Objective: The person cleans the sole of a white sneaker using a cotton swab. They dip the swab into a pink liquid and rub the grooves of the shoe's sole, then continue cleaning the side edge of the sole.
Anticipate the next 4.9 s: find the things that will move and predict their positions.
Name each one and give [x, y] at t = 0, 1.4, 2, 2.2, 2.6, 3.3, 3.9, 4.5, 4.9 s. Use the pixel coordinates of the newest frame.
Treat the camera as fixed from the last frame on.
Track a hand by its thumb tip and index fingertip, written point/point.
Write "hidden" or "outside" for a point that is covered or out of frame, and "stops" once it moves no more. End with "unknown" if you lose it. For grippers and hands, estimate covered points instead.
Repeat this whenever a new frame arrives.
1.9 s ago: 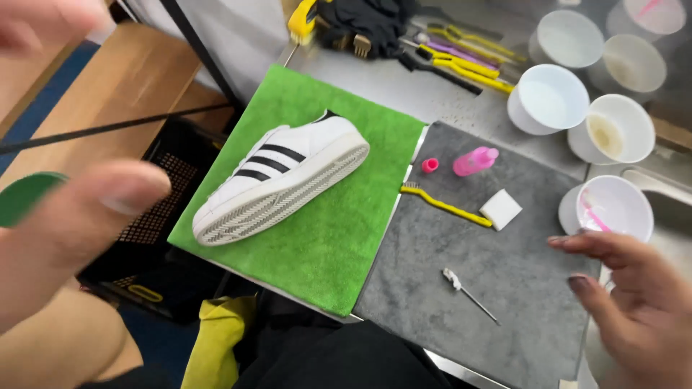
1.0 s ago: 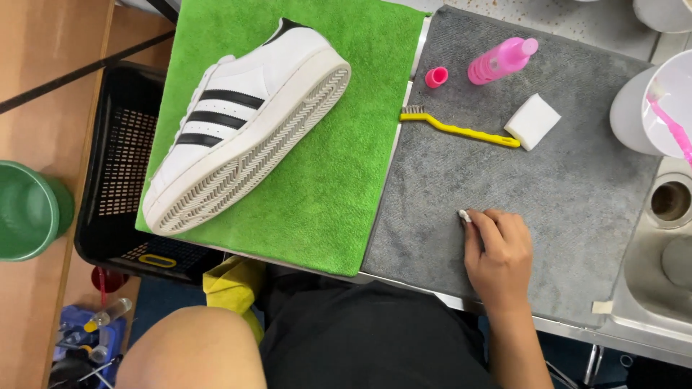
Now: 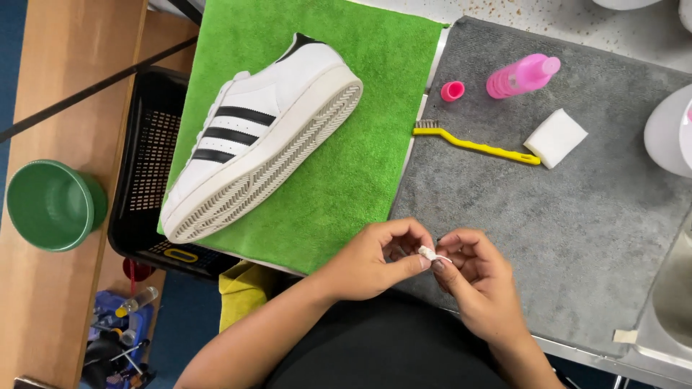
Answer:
thin metal stick with cotton tip (swab): [432, 256] [425, 246] [425, 249] [428, 249] [430, 252] [438, 256] [446, 244] [509, 254] [510, 264]
left hand: [432, 259]/[431, 254] [420, 243]/[414, 231] [417, 243]/[424, 240] [417, 243]/[427, 242] [421, 252]/[429, 246] [430, 250]/[436, 245] [434, 247]/[450, 239] [342, 124]/[348, 43] [332, 114]/[357, 75]
right hand: [437, 260]/[442, 247] [426, 258]/[414, 233] [429, 257]/[414, 247] [431, 254]/[417, 238] [428, 258]/[416, 244] [438, 259]/[441, 252] [442, 246]/[448, 230] [505, 245]/[502, 244] [504, 257]/[497, 245]

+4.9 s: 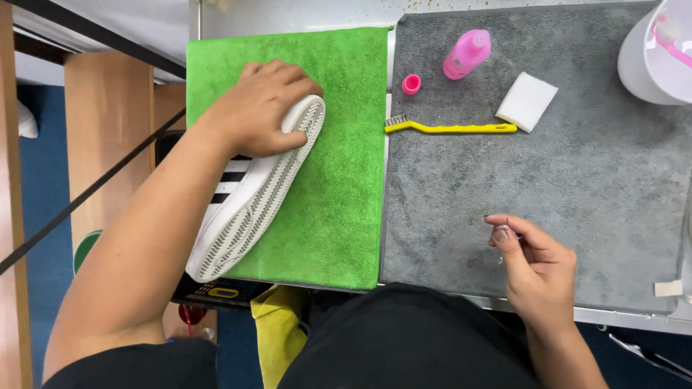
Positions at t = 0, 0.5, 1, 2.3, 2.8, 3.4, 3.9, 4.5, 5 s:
white sneaker with black stripes: [251, 182] [296, 253] [333, 262] [345, 279] [355, 295] [373, 300] [383, 306] [378, 317] [381, 312]
thin metal stick with cotton tip (swab): [503, 236] [500, 210] [472, 229] [439, 234] [382, 221] [387, 216] [396, 214] [386, 224] [396, 250]
left hand: [301, 135]/[317, 95] [242, 220]/[223, 142] [304, 222]/[292, 151] [327, 244]/[308, 173] [290, 290]/[328, 165] [355, 270]/[365, 165] [359, 251]/[380, 172] [344, 256]/[373, 181] [332, 239]/[371, 183]
right hand: [500, 230]/[492, 220] [498, 215]/[498, 209] [472, 230]/[460, 226] [444, 237]/[443, 236] [393, 230]/[393, 220] [404, 221]/[405, 217] [424, 218]/[426, 232] [423, 229]/[414, 229] [418, 249]/[417, 249]

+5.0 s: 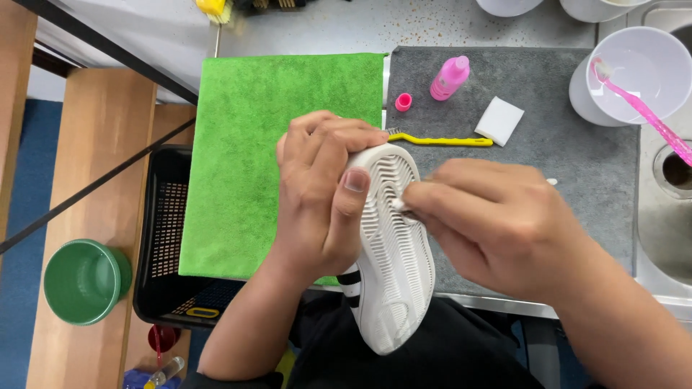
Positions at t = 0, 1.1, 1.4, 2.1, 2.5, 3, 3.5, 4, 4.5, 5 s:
white sneaker with black stripes: [389, 249] [377, 238] [375, 239] [370, 238] [377, 239] [376, 241] [377, 242] [378, 240] [359, 237] [360, 234]
thin metal stick with cotton tip (swab): [400, 203] [384, 187] [386, 194] [374, 186] [383, 183] [379, 189] [381, 188] [386, 188] [448, 200] [456, 204]
left hand: [357, 173]/[381, 149] [323, 166]/[365, 142] [318, 166]/[361, 142] [331, 163]/[359, 143] [349, 157]/[368, 143] [349, 160]/[369, 149] [353, 161]/[371, 149] [328, 163]/[353, 145] [288, 172]/[330, 150] [291, 167]/[332, 147]
right hand: [419, 200]/[417, 203] [395, 190]/[396, 188] [395, 201]/[397, 195] [402, 186]/[399, 202] [413, 191]/[411, 201] [409, 194]/[403, 200] [421, 188]/[416, 209] [412, 192]/[407, 197] [451, 202]/[437, 191] [448, 202]/[443, 207]

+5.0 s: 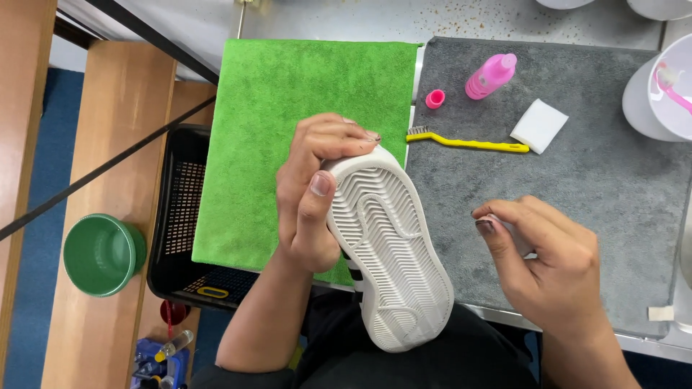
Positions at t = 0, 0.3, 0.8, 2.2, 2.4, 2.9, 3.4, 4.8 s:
white sneaker with black stripes: [387, 247] [385, 247] [382, 245] [336, 226] [317, 222] [332, 225] stops
thin metal stick with cotton tip (swab): [493, 220] [482, 219] [482, 223] [425, 242] [463, 220] [513, 140] [523, 150] [510, 159]
left hand: [323, 179]/[367, 154] [320, 176]/[365, 152] [314, 172]/[358, 148] [329, 108]/[345, 103] [338, 113]/[347, 112] [416, 109]/[397, 91] [517, 143]/[511, 148] [507, 147]/[509, 141]
right hand: [485, 218]/[478, 222] [481, 219]/[471, 215] [473, 225]/[469, 218] [426, 242]/[412, 247] [462, 226]/[450, 220] [510, 143]/[509, 129] [516, 153]/[518, 138] [512, 158]/[501, 159]

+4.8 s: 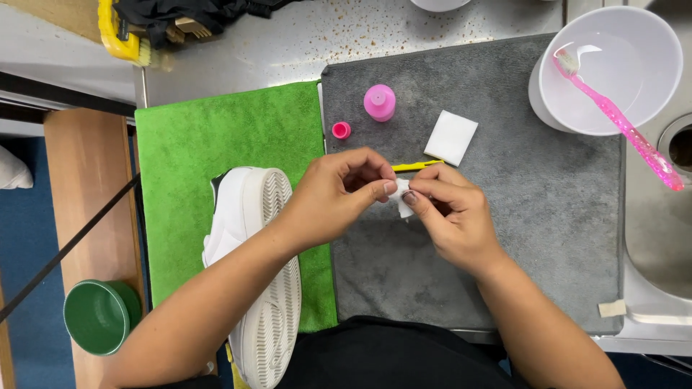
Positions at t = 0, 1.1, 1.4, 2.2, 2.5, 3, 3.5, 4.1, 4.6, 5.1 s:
thin metal stick with cotton tip (swab): [403, 196] [405, 191] [406, 193] [411, 196] [413, 188] [453, 170] [443, 169] [433, 172] [432, 175] [433, 178]
pink bottle: [379, 104] [379, 104] [379, 104] [379, 104] [379, 104] [379, 109] [397, 157] [390, 160] [391, 162] [382, 83]
left hand: [394, 187]/[395, 180] [394, 185]/[399, 178] [396, 184]/[405, 180] [403, 184]/[411, 182] [405, 177]/[414, 174] [396, 126]/[387, 83] [396, 171]/[396, 140] [381, 164]/[384, 142] [375, 157]/[380, 143] [395, 106]/[389, 84]
right hand: [409, 191]/[399, 193] [412, 195]/[405, 182] [403, 195]/[401, 190] [412, 191]/[410, 181] [412, 184]/[415, 178] [455, 158]/[440, 161] [439, 164]/[430, 167] [429, 168]/[421, 171] [428, 170]/[421, 172] [432, 177]/[421, 180]

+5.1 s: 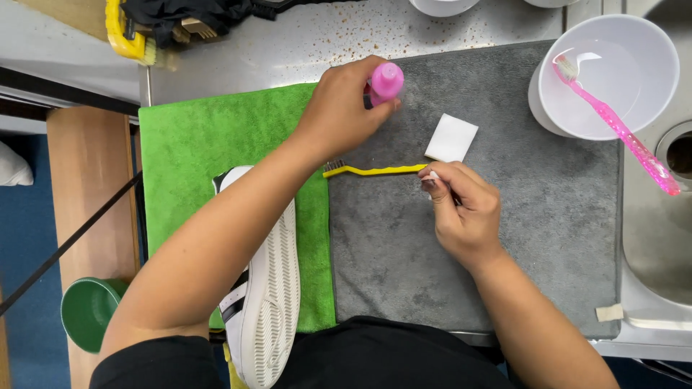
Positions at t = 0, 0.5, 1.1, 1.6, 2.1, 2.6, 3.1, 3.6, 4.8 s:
white sneaker with black stripes: [262, 272] [262, 272] [251, 252] [243, 244] stops
thin metal stick with cotton tip (swab): [432, 177] [422, 186] [298, 205] [287, 201] [286, 197] [281, 194] [275, 198] [276, 197] [286, 206]
left hand: [396, 106]/[391, 85] [369, 122]/[359, 61] [264, 161]/[273, 175] [263, 163]/[267, 175] stops
right hand: [431, 177]/[421, 180] [421, 186]/[416, 173] [303, 207]/[298, 205] [298, 207]/[297, 205] [299, 203]/[300, 205] [298, 196]/[295, 198] [289, 197]/[285, 198] [287, 198]/[283, 200] [299, 209]/[300, 209]

